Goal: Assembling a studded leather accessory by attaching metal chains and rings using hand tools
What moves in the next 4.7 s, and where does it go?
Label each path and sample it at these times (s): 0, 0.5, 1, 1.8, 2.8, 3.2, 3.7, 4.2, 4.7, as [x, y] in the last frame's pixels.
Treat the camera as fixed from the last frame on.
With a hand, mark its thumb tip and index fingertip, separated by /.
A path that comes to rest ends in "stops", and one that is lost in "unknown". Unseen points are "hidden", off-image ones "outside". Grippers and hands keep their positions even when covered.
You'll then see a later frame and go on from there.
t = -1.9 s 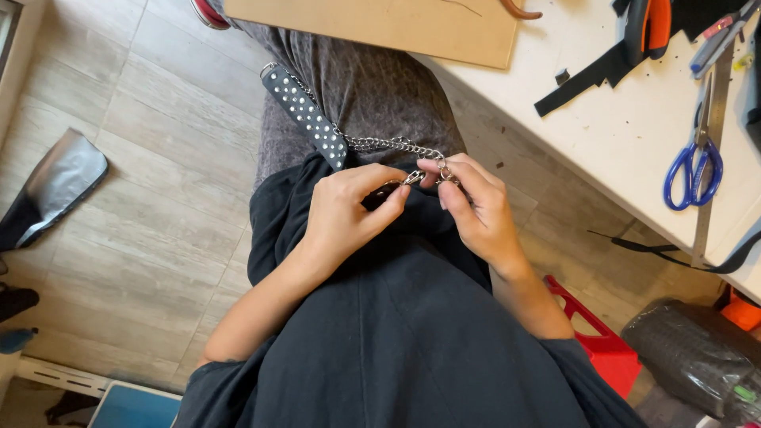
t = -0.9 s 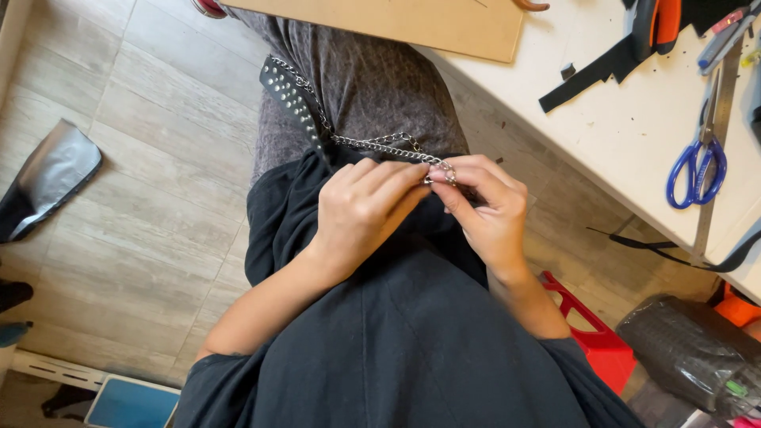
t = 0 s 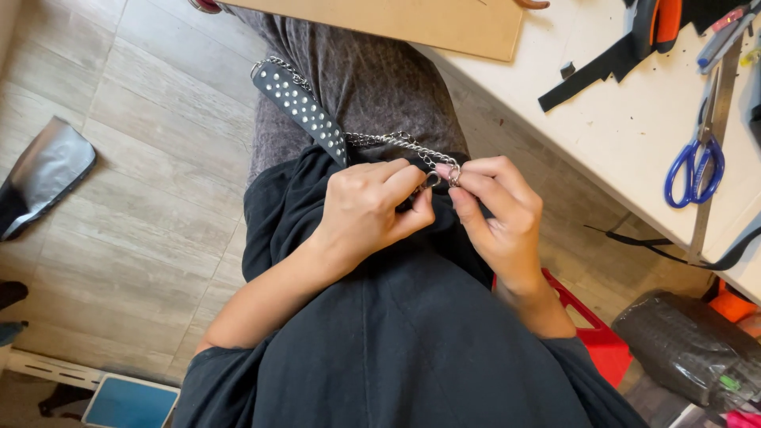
black studded leather strap with metal chains: [316, 122] [319, 139] [320, 140] [318, 137] [312, 171] [362, 79] [385, 53] [379, 137] [383, 89]
left hand: [428, 188]/[411, 192] [431, 200]/[409, 208] [433, 197]/[423, 197] [426, 193]/[418, 202] [167, 143]/[188, 123] [109, 30]/outside outside [170, 111]/[195, 67] [146, 13]/[184, 65]
right hand: [452, 184]/[445, 173] [438, 190]/[429, 166] [445, 190]/[446, 178] [434, 187]/[443, 190] [514, 198]/[543, 165] outside/[692, 11] [727, 48]/[695, 51] [618, 169]/[597, 133] [629, 141]/[616, 158]

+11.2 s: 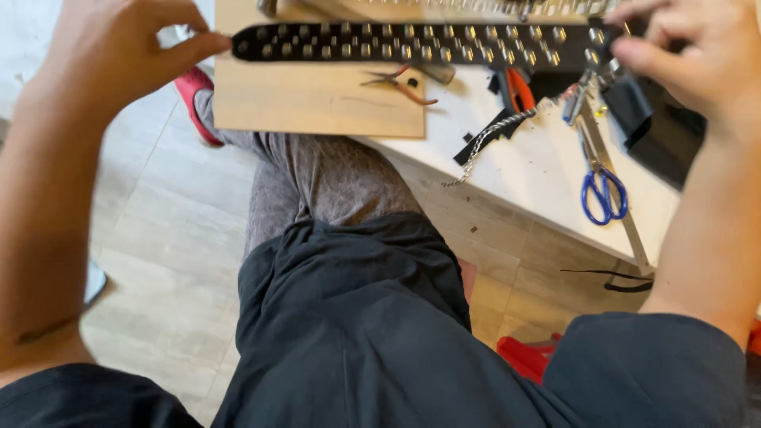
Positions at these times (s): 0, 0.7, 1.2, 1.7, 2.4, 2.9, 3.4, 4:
black studded leather strap with metal chains: [422, 43] [347, 282] [374, 225] [424, 15] outside outside outside outside
left hand: [216, 65]/[190, 68] [224, 317]/[212, 338] [268, 256]/[263, 245] [355, 151]/[370, 123] outside outside outside [360, 115]/[333, 57]
right hand: [613, 48]/[658, 71] [475, 230]/[501, 249] [624, 173]/[545, 226] unknown

